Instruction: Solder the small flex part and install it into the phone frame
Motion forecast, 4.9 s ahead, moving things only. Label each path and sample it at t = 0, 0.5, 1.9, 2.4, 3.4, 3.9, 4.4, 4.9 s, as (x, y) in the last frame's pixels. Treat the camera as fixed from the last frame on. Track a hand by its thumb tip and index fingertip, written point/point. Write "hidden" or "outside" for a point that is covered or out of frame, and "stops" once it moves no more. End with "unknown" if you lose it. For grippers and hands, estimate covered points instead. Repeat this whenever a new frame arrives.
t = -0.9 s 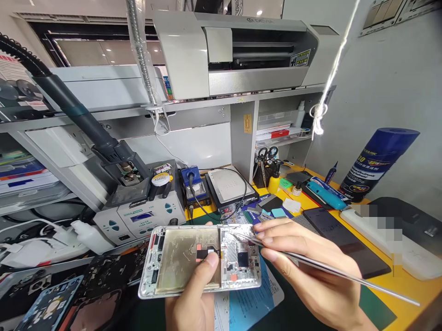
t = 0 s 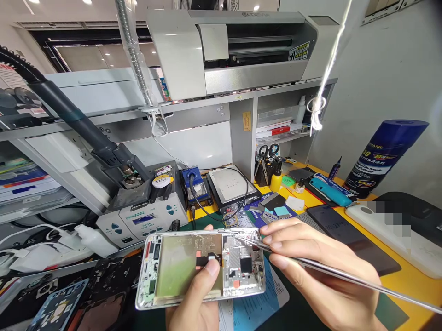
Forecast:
long metal tweezers: (330, 270) (331, 270) (332, 267) (330, 267) (329, 277) (324, 279) (333, 279) (319, 282)
left hand: (210, 254)/(196, 240) (210, 251)/(198, 238) (213, 254)/(202, 240) (212, 256)/(198, 242) (211, 254)/(194, 238) (207, 252)/(189, 235) (212, 253)/(194, 234) (212, 263)/(202, 243)
right hand: (276, 256)/(271, 257) (276, 255)/(271, 253) (275, 252)/(272, 255) (276, 254)/(272, 256) (275, 258)/(270, 261) (274, 260)/(267, 262) (275, 260)/(269, 264) (276, 266)/(269, 274)

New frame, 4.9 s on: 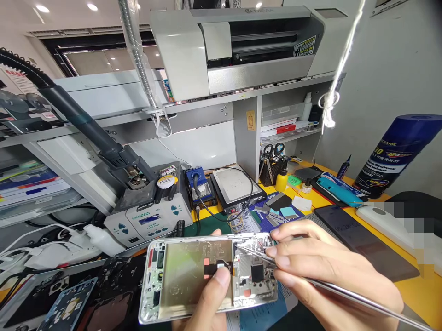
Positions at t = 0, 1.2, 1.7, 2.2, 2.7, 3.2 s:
long metal tweezers: (331, 288) (335, 285) (335, 285) (337, 289) (333, 292) (327, 297)
right hand: (284, 269)/(277, 279) (284, 265)/(278, 275) (284, 265)/(277, 274) (287, 267)/(278, 276) (285, 269)/(274, 280) (288, 277)/(277, 291)

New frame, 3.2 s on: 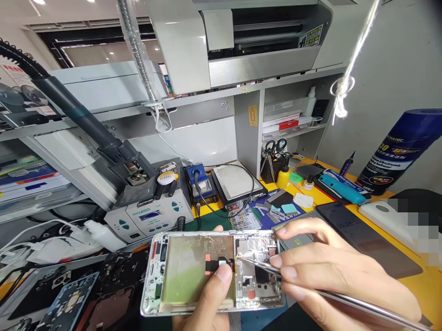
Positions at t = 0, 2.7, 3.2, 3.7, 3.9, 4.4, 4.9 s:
silver phone frame: hidden hidden hidden (215, 273) (215, 272) (222, 265) (214, 248)
long metal tweezers: (333, 296) (352, 297) (350, 290) (345, 289) (341, 290) (347, 269) (290, 246)
right hand: (292, 274)/(281, 289) (295, 272)/(282, 288) (292, 266)/(285, 275) (293, 269)/(284, 281) (288, 275)/(280, 284) (290, 257)/(289, 259) (254, 235)/(253, 235)

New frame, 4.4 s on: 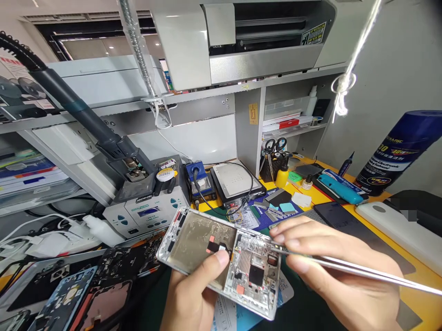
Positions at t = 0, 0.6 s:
silver phone frame: (220, 260) (212, 244)
long metal tweezers: (342, 266) (287, 244)
left hand: (225, 245)/(215, 228) (214, 234)/(218, 227)
right hand: (286, 254)/(285, 255) (251, 232)/(250, 232)

